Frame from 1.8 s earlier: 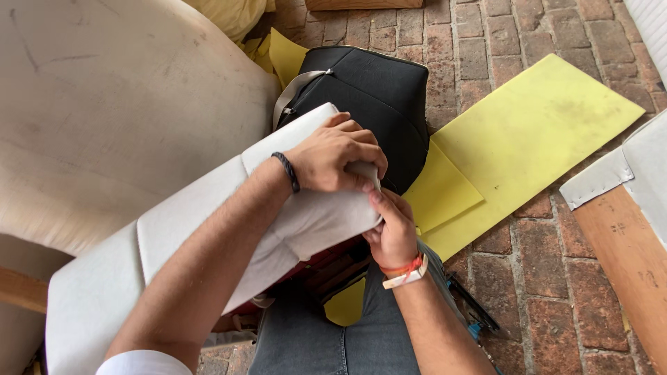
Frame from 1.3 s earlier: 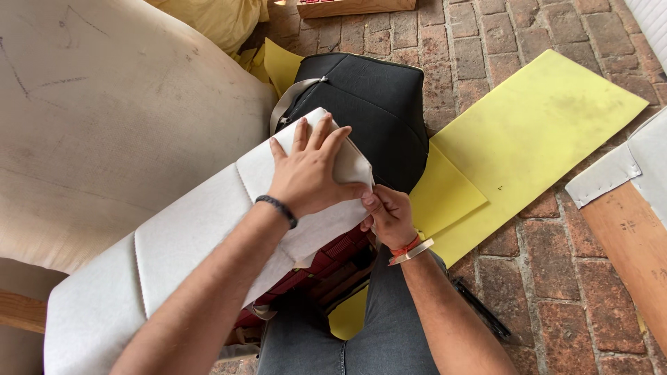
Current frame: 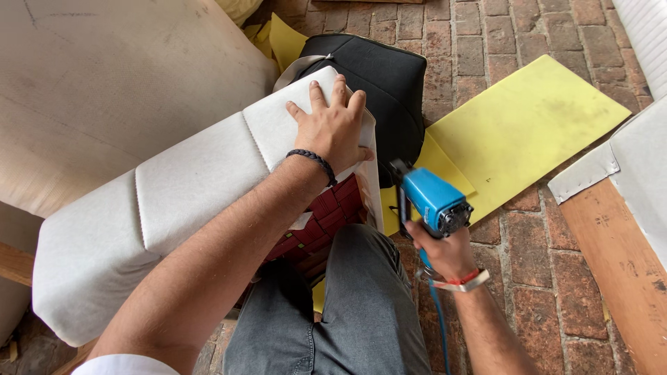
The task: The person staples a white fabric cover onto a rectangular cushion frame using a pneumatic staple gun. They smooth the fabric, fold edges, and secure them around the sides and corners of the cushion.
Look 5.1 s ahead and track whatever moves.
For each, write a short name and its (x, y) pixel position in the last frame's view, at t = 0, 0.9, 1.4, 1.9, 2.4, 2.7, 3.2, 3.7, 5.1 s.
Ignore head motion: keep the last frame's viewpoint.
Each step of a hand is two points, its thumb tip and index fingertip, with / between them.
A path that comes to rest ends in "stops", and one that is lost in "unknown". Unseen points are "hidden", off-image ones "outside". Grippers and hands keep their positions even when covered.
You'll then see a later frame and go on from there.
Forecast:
white upholstered cushion frame: (214, 208) (204, 207) (211, 202) (211, 199) (232, 187) (230, 189) (225, 190) (229, 190) (184, 195)
blue pneumatic staple gun: (429, 208) (399, 178) (378, 192) (348, 194) (335, 197) (333, 198) (264, 243) (219, 281) outside
left hand: (369, 163)/(360, 94) (351, 148)/(357, 99) (316, 181)/(319, 98) (260, 226)/(271, 130) (236, 144)/(229, 110) (259, 203)/(273, 157) (242, 224)/(265, 151) (193, 267)/(180, 178) (116, 278)/(117, 275)
right hand: (411, 227)/(416, 226) (383, 203)/(380, 187) (366, 213)/(370, 202) (350, 220)/(359, 225) (343, 213)/(356, 212) (343, 219)/(355, 217) (304, 242)/(305, 224) (276, 269)/(268, 239) (82, 293)/(84, 277)

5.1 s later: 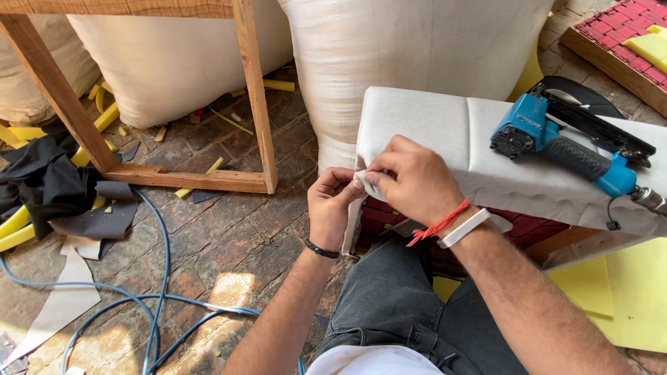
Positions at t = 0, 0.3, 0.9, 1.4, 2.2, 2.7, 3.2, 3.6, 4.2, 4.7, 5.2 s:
small yellow foam scrap: hidden hidden hidden hidden (369, 246) (311, 248) stops
small yellow foam scrap: hidden hidden hidden hidden hidden hidden hidden hidden (378, 182) (314, 205) (258, 225)
left hand: (358, 179)/(357, 176) (357, 180)/(359, 177) (361, 175)/(368, 177) (375, 169)/(386, 179) (359, 201)/(366, 194) (386, 173)/(380, 186) (385, 207)/(373, 205) (385, 213)/(369, 215) (389, 197)/(371, 211) (317, 211)/(329, 204) (383, 195)/(361, 182)
right hand: (363, 180)/(368, 168) (358, 191)/(371, 180) (375, 165)/(375, 170) (380, 170)/(380, 173) (393, 146)/(391, 155) (381, 158)/(389, 160) (390, 154)/(390, 161) (387, 165)/(387, 174) (386, 163)/(388, 169) (382, 167)/(383, 167) (351, 257)/(349, 251)

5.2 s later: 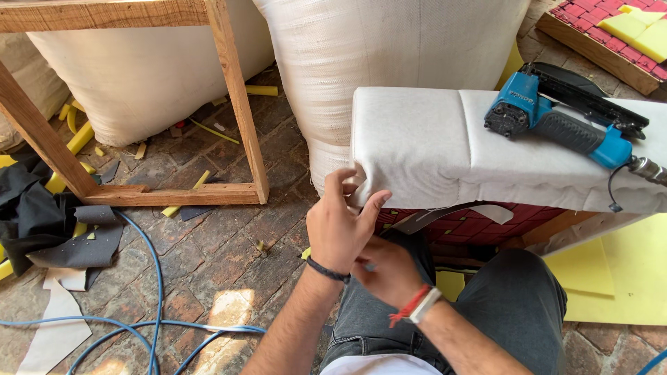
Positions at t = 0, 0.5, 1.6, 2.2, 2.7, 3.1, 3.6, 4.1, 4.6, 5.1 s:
white upholstered cushion frame: (505, 167) (506, 165) (507, 171) (502, 164) (508, 171) (522, 174) (526, 174) (519, 170) (520, 199) (520, 199)
blue pneumatic staple gun: (563, 115) (563, 115) (517, 141) (371, 226) (391, 243) (466, 261) (463, 249) (432, 244) (597, 302) (628, 355)
left hand: (381, 196)/(357, 184) (372, 186)/(369, 200) (367, 185)/(366, 188) (350, 191)/(352, 197) (310, 215)/(311, 211) (407, 184)/(414, 122) (371, 192)/(420, 126) (381, 143)/(404, 124) (438, 254)/(449, 203) (458, 321)/(439, 307)
right hand: (352, 261)/(349, 256) (388, 178)/(392, 146) (505, 178)/(525, 138) (375, 247)/(380, 204) (381, 252)/(385, 208) (434, 266)/(449, 223) (425, 253)/(437, 221) (405, 246)/(414, 210) (525, 245)/(486, 221) (582, 329)/(548, 302)

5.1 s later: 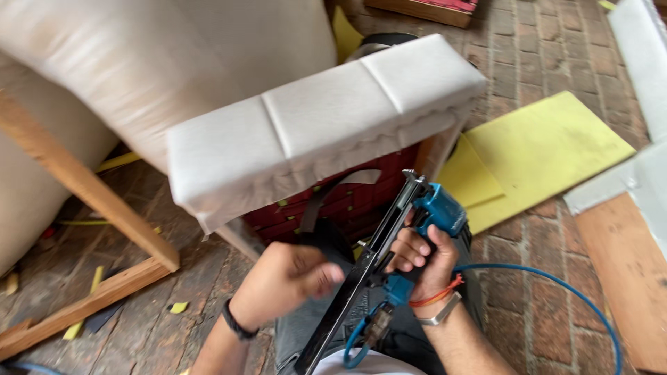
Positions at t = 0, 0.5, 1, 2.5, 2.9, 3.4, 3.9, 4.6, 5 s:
blue pneumatic staple gun: (412, 234) (443, 255) (445, 254) (456, 310) (440, 317) (448, 292) (433, 252) (422, 239) (326, 241)
strip of metal staples: hidden (404, 201) (377, 220) hidden hidden hidden (409, 239) hidden hidden
left hand: (343, 275)/(333, 272) (391, 197)/(418, 212) (379, 222)/(383, 205) (388, 262)/(393, 265) (376, 224)/(373, 227) (383, 230)/(382, 224) (403, 245)/(397, 241) (338, 281)/(350, 266) (268, 269)/(301, 284)
right hand: (432, 228)/(408, 220) (456, 247)/(436, 245) (467, 246)/(443, 242) (480, 317)/(461, 307) (461, 328)/(435, 308) (472, 296)/(454, 288) (453, 257)/(432, 249) (447, 234)/(427, 228) (338, 250)/(306, 239)

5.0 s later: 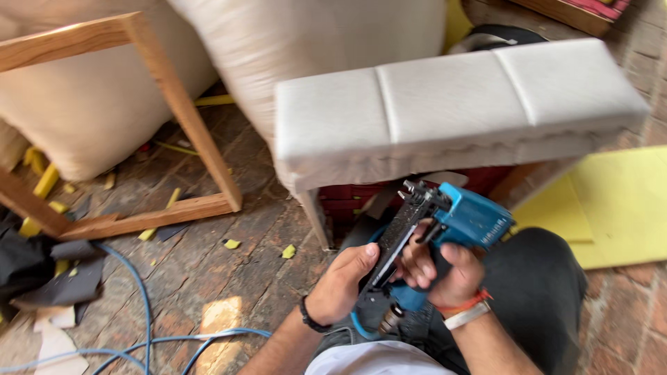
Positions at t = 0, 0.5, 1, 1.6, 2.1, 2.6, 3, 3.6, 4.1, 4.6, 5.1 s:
white upholstered cushion frame: (453, 130) (453, 130) (453, 130) (453, 130) (453, 130) (453, 130) (453, 130) (453, 130) (448, 139) (430, 141) (457, 148)
blue pneumatic staple gun: (438, 237) (366, 214) (337, 213) (323, 219) (327, 222) (309, 212) (326, 213) (444, 212) (567, 236) (628, 304) (603, 329)
left hand: (369, 245)/(395, 270) (260, 147)/(273, 138) (307, 118)/(324, 103) (281, 148)/(278, 131) (314, 181)/(317, 180) (308, 175)/(311, 174) (311, 176)/(313, 180) (308, 188)/(305, 193) (405, 129)/(385, 95) (568, 126)/(546, 66) (580, 158)/(552, 97)
right hand: (453, 251)/(417, 229) (368, 240)/(374, 227) (355, 234)/(354, 200) (344, 242)/(339, 199) (357, 242)/(343, 197) (352, 232)/(338, 196) (353, 234)/(349, 193) (431, 227)/(435, 205) (534, 245)/(546, 211) (587, 303)/(616, 295) (643, 174)/(626, 180)

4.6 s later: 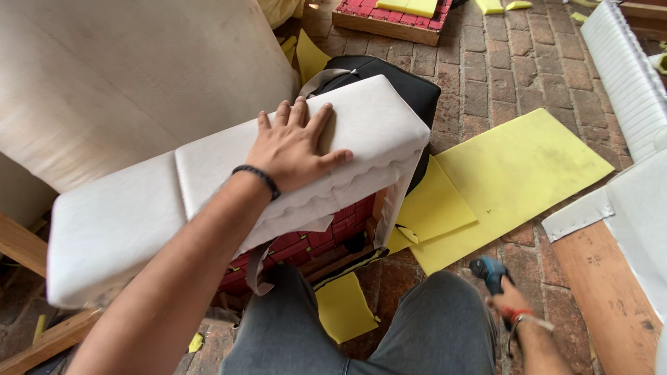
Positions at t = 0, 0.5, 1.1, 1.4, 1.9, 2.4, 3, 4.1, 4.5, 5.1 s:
white upholstered cushion frame: (250, 198) (269, 212) (333, 297) (322, 285) (255, 217) (317, 201) (268, 256) hidden hidden hidden
blue pneumatic staple gun: (492, 279) (475, 314) (475, 314) (475, 314) (475, 314) (472, 328) (484, 347) outside outside hidden
left hand: (354, 155)/(328, 103) (365, 184)/(335, 131) (231, 347)/(147, 335) (214, 315)/(158, 313) (355, 186)/(285, 155) (306, 152)/(296, 142) (310, 253)/(266, 233) unknown
right hand: (470, 286)/(492, 267) (449, 169)/(449, 173) (453, 207)/(449, 207) (425, 177)/(426, 182) (491, 318)/(491, 322) (461, 361)/(471, 346) outside unknown

